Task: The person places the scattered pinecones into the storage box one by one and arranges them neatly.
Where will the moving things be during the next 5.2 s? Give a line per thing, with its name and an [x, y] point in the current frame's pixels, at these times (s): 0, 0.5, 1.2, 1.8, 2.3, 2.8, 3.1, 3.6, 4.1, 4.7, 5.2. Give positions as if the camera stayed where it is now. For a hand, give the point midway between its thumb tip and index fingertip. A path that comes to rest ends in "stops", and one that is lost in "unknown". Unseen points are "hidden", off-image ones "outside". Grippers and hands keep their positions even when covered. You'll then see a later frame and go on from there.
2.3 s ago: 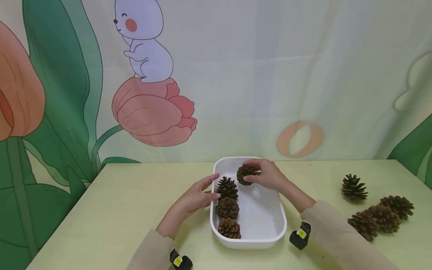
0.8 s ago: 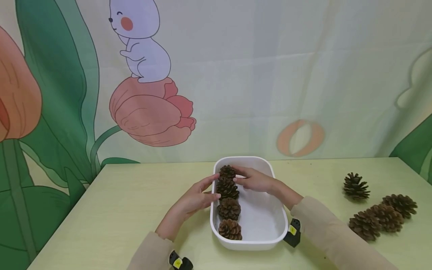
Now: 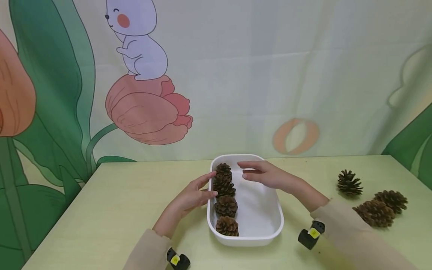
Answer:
brown pinecone: [361, 215] [361, 215] [361, 215] [361, 215] [361, 215] [361, 215] [361, 215] [361, 215] [358, 220] [357, 218] [345, 219]
right hand: [239, 167] [256, 170] [288, 181] [317, 195] [337, 198] [348, 201] [351, 203] [346, 209] [345, 209] [346, 208] [333, 208]

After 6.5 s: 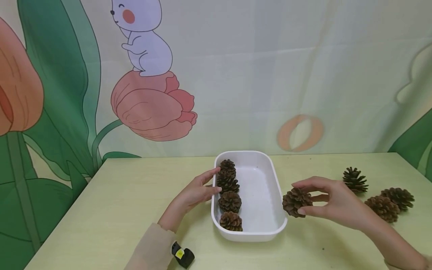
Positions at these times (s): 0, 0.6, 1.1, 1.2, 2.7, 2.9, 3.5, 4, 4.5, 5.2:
brown pinecone: [297, 202] [274, 204] [265, 208] [264, 208] [260, 220] stops
right hand: [288, 194] [266, 195] [259, 199] [258, 200] [253, 212] [254, 214] [255, 211] [270, 199] [298, 191] [332, 190]

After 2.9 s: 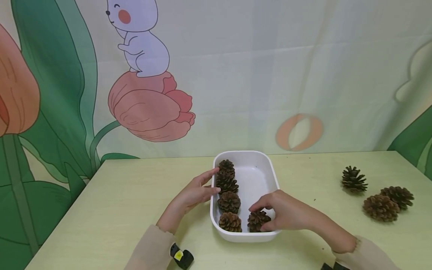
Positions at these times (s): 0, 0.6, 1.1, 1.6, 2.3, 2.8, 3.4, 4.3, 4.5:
right hand: [253, 214] [254, 211] [269, 199] [297, 191] [331, 189] [353, 189] [366, 193] [363, 202] [363, 202]

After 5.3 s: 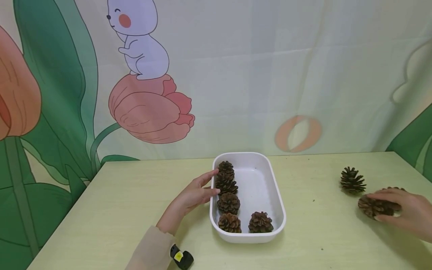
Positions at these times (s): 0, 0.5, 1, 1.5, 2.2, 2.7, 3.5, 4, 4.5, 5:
brown pinecone: [375, 207] [354, 201] [331, 192] [309, 185] [278, 183] [265, 187] [260, 196] [261, 200] stops
right hand: [360, 202] [342, 197] [321, 190] [300, 182] [274, 180] [261, 183] [256, 190] [256, 194] stops

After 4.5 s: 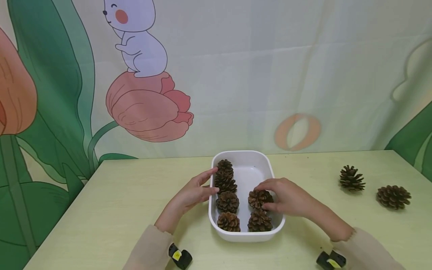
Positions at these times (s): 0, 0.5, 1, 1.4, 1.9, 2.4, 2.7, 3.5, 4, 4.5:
right hand: [255, 193] [255, 194] [255, 194] [260, 188] [286, 180] [316, 178] [335, 176] [377, 175] [375, 179] [375, 182]

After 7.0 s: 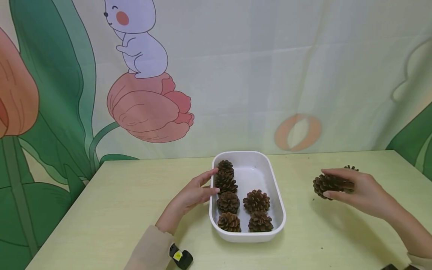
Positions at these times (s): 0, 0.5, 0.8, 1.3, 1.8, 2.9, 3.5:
brown pinecone: [329, 186] [308, 182] [298, 180] [284, 176] [268, 173] [255, 175] [256, 180]
right hand: [316, 178] [296, 176] [287, 173] [275, 169] [261, 168] [248, 169] [249, 173]

